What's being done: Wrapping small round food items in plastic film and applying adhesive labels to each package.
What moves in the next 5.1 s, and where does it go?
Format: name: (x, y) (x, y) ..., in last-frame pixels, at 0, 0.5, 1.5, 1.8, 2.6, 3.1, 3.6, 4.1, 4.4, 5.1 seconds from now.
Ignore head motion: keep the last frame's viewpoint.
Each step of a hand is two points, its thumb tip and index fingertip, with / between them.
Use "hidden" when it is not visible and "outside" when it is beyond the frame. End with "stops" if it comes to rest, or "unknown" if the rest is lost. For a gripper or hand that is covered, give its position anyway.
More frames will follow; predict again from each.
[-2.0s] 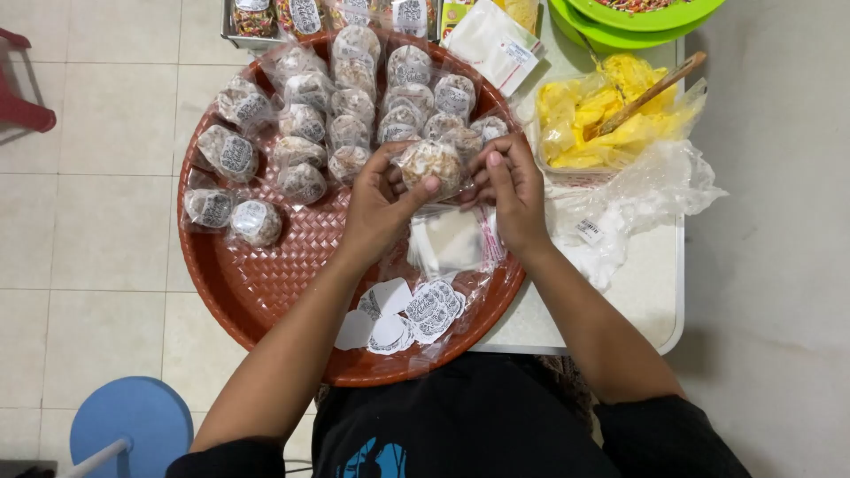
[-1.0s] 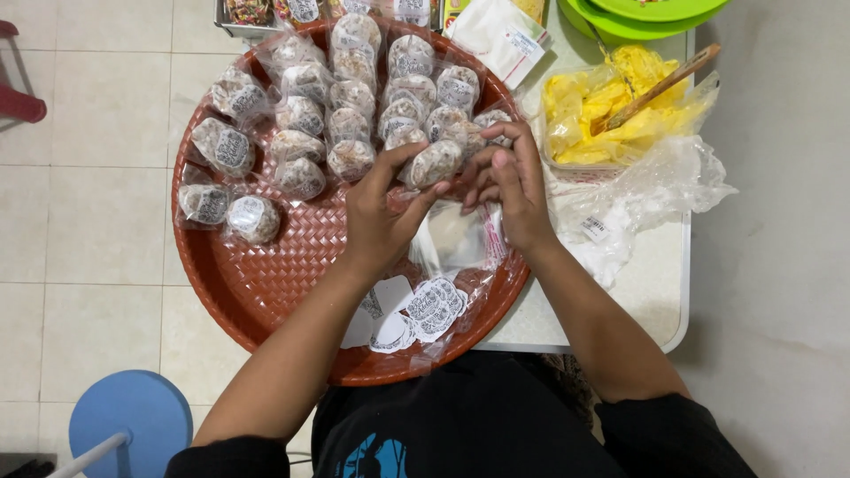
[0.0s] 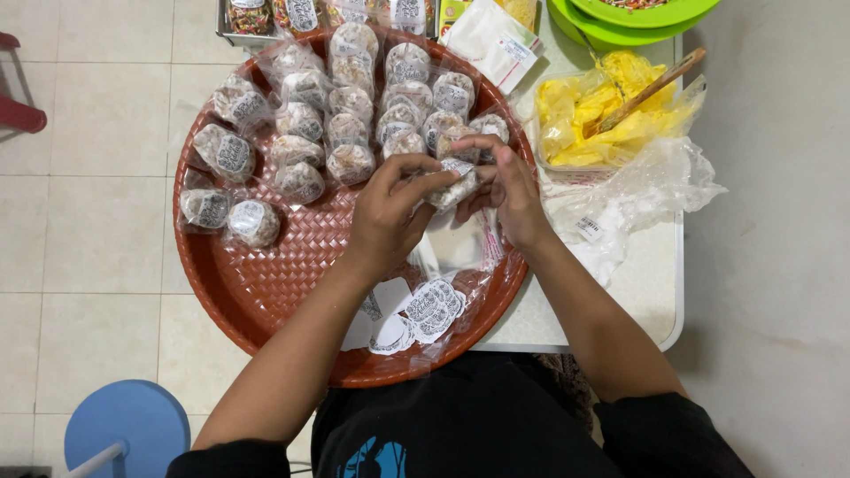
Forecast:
plastic-wrapped round pastry: (453, 183) (452, 183) (448, 167) (443, 169) (445, 173) (443, 174) (438, 178) (341, 150) (190, 215) (231, 270)
left hand: (432, 192)/(452, 178) (434, 190)/(458, 178) (439, 179)/(424, 135) (439, 181)/(424, 135) (443, 192)/(428, 160) (452, 197)/(413, 132) (442, 199)/(429, 160) (364, 167)/(327, 135) (205, 207)/(159, 215) (233, 273)/(209, 282)
right hand: (511, 148)/(457, 140) (477, 161)/(451, 146) (466, 168)/(460, 137) (455, 177)/(472, 131) (456, 189)/(452, 156) (455, 188)/(459, 157) (451, 194)/(451, 156) (457, 183)/(461, 140) (451, 184)/(457, 143) (452, 187)/(457, 146)

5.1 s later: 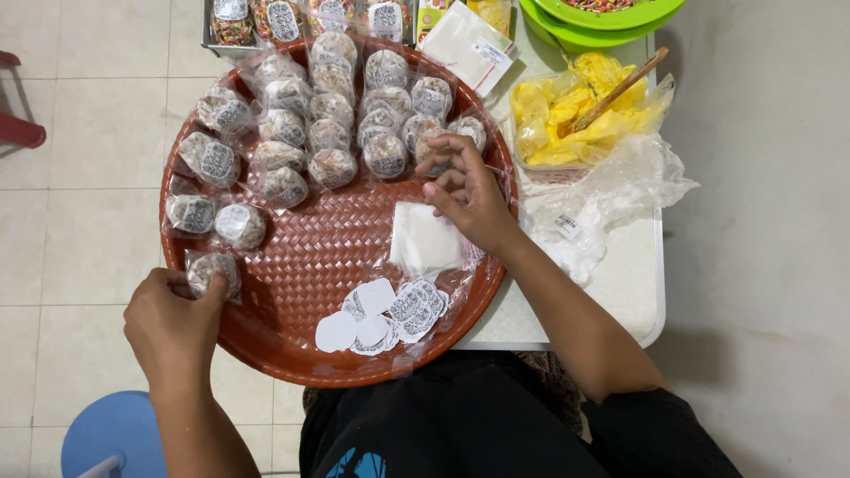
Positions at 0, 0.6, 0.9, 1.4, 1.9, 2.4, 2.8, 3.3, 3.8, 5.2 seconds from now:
plastic-wrapped round pastry: (433, 147) (433, 147) (433, 147) (433, 147) (433, 147) (437, 158) (438, 164) (430, 177) (428, 196) (424, 192)
left hand: (216, 278)/(193, 288) (246, 260)/(209, 209) (229, 244)/(216, 202) (340, 189)/(326, 144) (391, 160)/(419, 127) (420, 168)/(426, 156) (438, 176)/(421, 161) (430, 176)/(424, 175) (434, 188)/(430, 180) (419, 179)/(414, 187)
right hand: (425, 188)/(430, 148) (427, 189)/(430, 150) (426, 189)/(431, 150) (439, 171)/(444, 147) (446, 163)/(440, 123) (447, 166)/(447, 157) (462, 159)/(462, 165) (473, 169)/(476, 171) (430, 188)/(435, 183) (426, 191)/(436, 193)

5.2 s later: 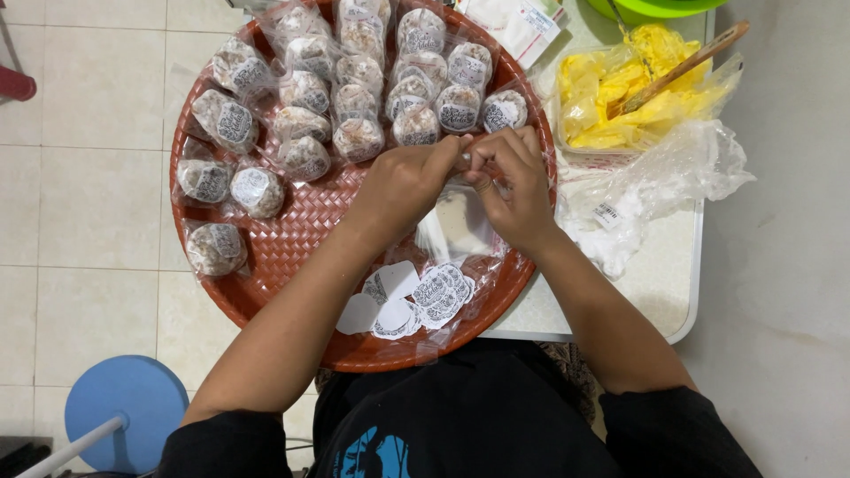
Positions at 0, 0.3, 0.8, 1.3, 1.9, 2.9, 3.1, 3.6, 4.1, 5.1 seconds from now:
plastic-wrapped round pastry: (461, 170) (465, 170) (436, 144) (424, 139) (432, 142) (436, 145) (436, 145) (438, 146) (436, 147) (456, 157)
thin clear adhesive backing strip: hidden hidden (527, 127) (529, 138) (548, 141) hidden hidden hidden hidden hidden
left hand: (456, 155)/(449, 164) (463, 164)/(456, 169) (414, 121)/(409, 132) (404, 109)/(394, 125) (416, 117)/(402, 130) (422, 119)/(408, 130) (422, 121)/(407, 133) (423, 121)/(408, 133) (421, 122)/(410, 131) (438, 127)/(429, 127)
right hand: (464, 169)/(472, 171) (479, 166)/(485, 178) (559, 114)/(567, 133) (547, 150)/(547, 142) (566, 144)/(564, 135) (598, 164)/(589, 166) (614, 162)/(614, 186) (582, 185)/(591, 202) (577, 176)/(592, 201) (491, 144)/(496, 127)

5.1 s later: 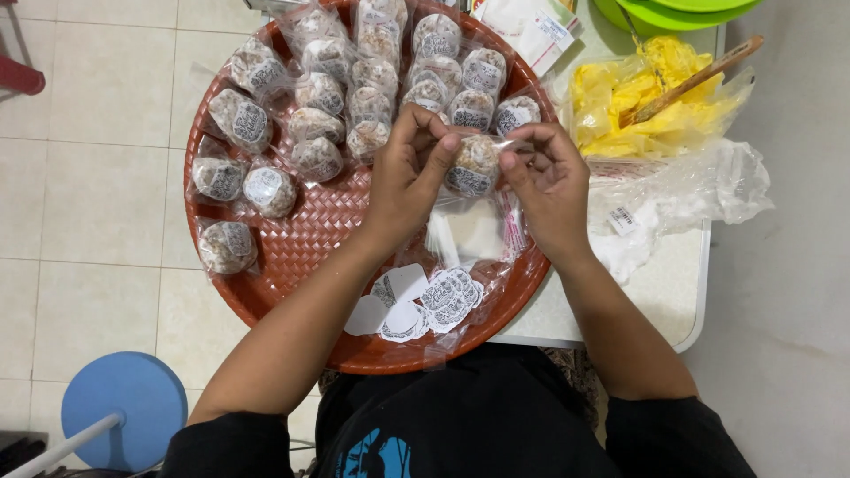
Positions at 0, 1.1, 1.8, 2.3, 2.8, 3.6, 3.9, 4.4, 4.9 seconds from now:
plastic-wrapped round pastry: (473, 165) (479, 164) (491, 160) (492, 148) (491, 145) (478, 148) (478, 145) (485, 167) (479, 158)
left hand: (456, 135)/(447, 134) (458, 139)/(450, 152) (467, 148)/(454, 164) (469, 153)/(454, 174) (461, 161)/(448, 183) (498, 185)/(478, 102) (478, 165)/(469, 115) (463, 166)/(504, 171) (488, 185)/(480, 138)
right hand: (506, 153)/(511, 136) (520, 151)/(512, 160) (530, 151)/(518, 171) (533, 160)/(526, 186) (527, 165)/(527, 188) (508, 171)/(520, 189) (516, 159)/(520, 175) (515, 159)/(516, 131) (494, 172)/(517, 135)

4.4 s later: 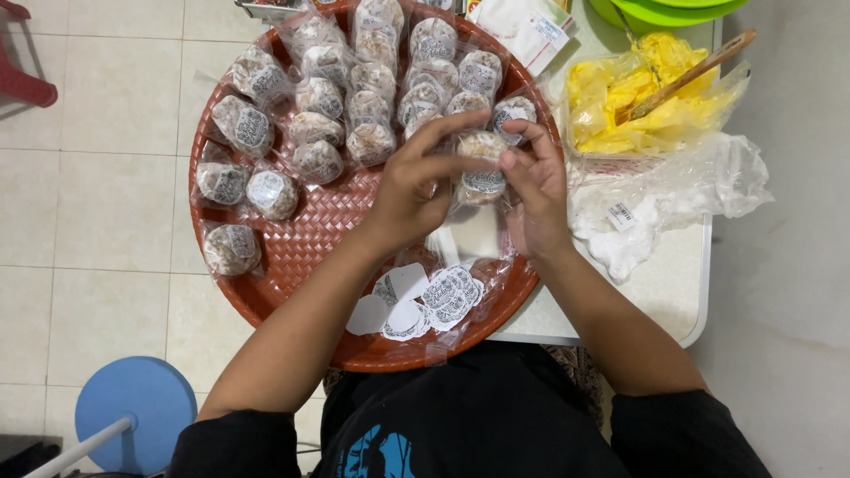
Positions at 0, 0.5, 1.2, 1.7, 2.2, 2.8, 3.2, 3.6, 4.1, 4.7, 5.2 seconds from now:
plastic-wrapped round pastry: (479, 165) (472, 156) (157, 118) (240, 127) (216, 110) (256, 116) (258, 121) (261, 128) (265, 137) stops
plastic-wrapped round pastry: (316, 129) (316, 129) (316, 129) (316, 129) (316, 129) (316, 129) (313, 127) (389, 142) (488, 163) (474, 170) (490, 193)
left hand: (457, 164)/(496, 167) (481, 182)/(473, 136) (156, 128)/(116, 113) (246, 123)/(215, 128) (217, 107)/(187, 118) (280, 107)/(256, 86) (269, 101)/(267, 100) (364, 108)/(359, 110) (482, 151)/(471, 120) (470, 140)/(473, 134) (477, 167)/(488, 160)
right hand: (509, 156)/(510, 129) (487, 169)/(510, 132) (485, 171)/(513, 137) (480, 173)/(504, 143) (480, 175)/(500, 143) (479, 174)/(497, 145) (478, 174)/(497, 145) (458, 198)/(479, 145) (482, 172)/(515, 127) (491, 168)/(523, 142) (492, 163)/(495, 150)

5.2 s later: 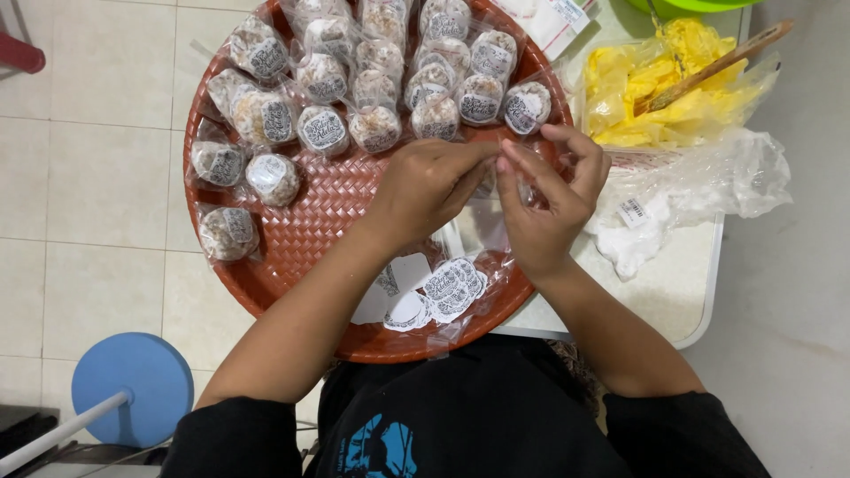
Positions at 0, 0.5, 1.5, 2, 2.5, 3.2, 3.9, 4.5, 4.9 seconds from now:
plastic-wrapped round pastry: (499, 186) (496, 192) (467, 127) (514, 137) (506, 147) (497, 152) (498, 153) (484, 149) (493, 146)
left hand: (487, 159)/(499, 151) (478, 173)/(483, 177) (426, 105)/(438, 101) (526, 187)/(524, 162) (483, 137)/(489, 118) (480, 134)/(489, 121) (481, 135)/(481, 128) (463, 123)/(467, 126) (467, 127)/(470, 131)
right hand: (504, 154)/(508, 141) (512, 155)/(510, 158) (486, 165)/(515, 130) (486, 173)/(532, 133) (488, 170)/(501, 128) (483, 177)/(488, 137) (482, 174)/(493, 134) (514, 146)/(513, 134) (535, 139)/(524, 140)

